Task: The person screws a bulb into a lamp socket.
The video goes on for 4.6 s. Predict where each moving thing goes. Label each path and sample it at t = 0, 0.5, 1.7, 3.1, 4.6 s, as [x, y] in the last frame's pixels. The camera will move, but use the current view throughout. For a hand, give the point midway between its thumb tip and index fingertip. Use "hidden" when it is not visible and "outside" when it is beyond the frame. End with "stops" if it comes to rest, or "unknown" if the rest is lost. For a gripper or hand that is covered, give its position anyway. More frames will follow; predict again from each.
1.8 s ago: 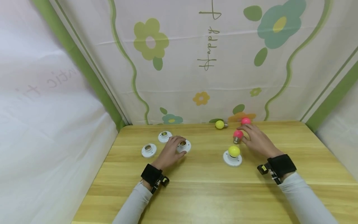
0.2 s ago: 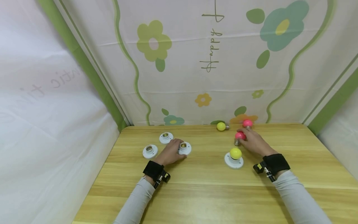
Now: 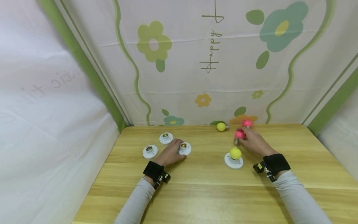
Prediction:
pink light bulb: [239, 136] [237, 135] [217, 138] [210, 147] [213, 149]
white round lamp socket: [185, 148] [187, 149] [201, 152] [208, 156] [210, 159]
left hand: [185, 150] [188, 151] [203, 155] [212, 157] [214, 160]
right hand: [239, 135] [236, 134] [216, 140] [209, 147] [212, 151]

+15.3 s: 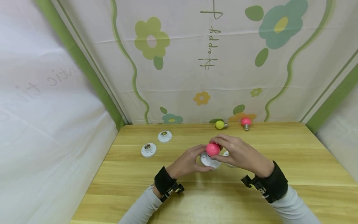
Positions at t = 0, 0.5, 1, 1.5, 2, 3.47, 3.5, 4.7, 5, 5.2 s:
left hand: [215, 161] [215, 160] [214, 160] [213, 158] [212, 159] [182, 146] [180, 145] [151, 147] [150, 150] [150, 150]
right hand: [212, 153] [213, 152] [211, 155] [214, 153] [214, 153] [238, 131] [239, 131] [246, 123] stops

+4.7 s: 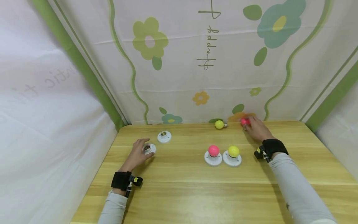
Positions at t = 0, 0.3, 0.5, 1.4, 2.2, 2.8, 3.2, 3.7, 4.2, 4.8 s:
pink light bulb: [245, 123] [246, 126] [247, 126] [248, 125] [246, 123] [239, 123] [236, 123] [230, 124] [225, 125] [214, 129]
white round lamp socket: [149, 149] [149, 150] [149, 150] [149, 149] [154, 148] [162, 148] [170, 147] [180, 147] [188, 146] [198, 147]
left hand: [150, 148] [149, 150] [150, 151] [149, 151] [154, 149] [164, 149] [173, 149] [183, 149] [191, 149] [201, 150]
right hand: [246, 122] [248, 122] [247, 123] [248, 122] [243, 122] [237, 122] [234, 123] [228, 125] [222, 125] [213, 131]

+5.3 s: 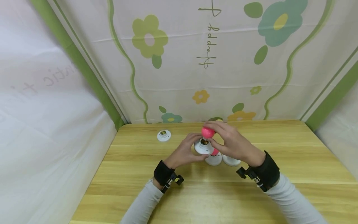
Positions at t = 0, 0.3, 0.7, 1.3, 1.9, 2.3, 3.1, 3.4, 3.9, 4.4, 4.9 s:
pink light bulb: [208, 133] [206, 136] [209, 136] [210, 137] [209, 138] [209, 139] [211, 140] stops
white round lamp socket: [204, 146] [204, 147] [206, 147] [206, 147] [207, 148] [206, 149] [208, 151] stops
left hand: [208, 148] [210, 147] [213, 146] [213, 148] [212, 148] [212, 150] [213, 152] stops
right hand: [207, 135] [206, 138] [209, 137] [209, 139] [209, 140] [210, 140] [208, 142] stops

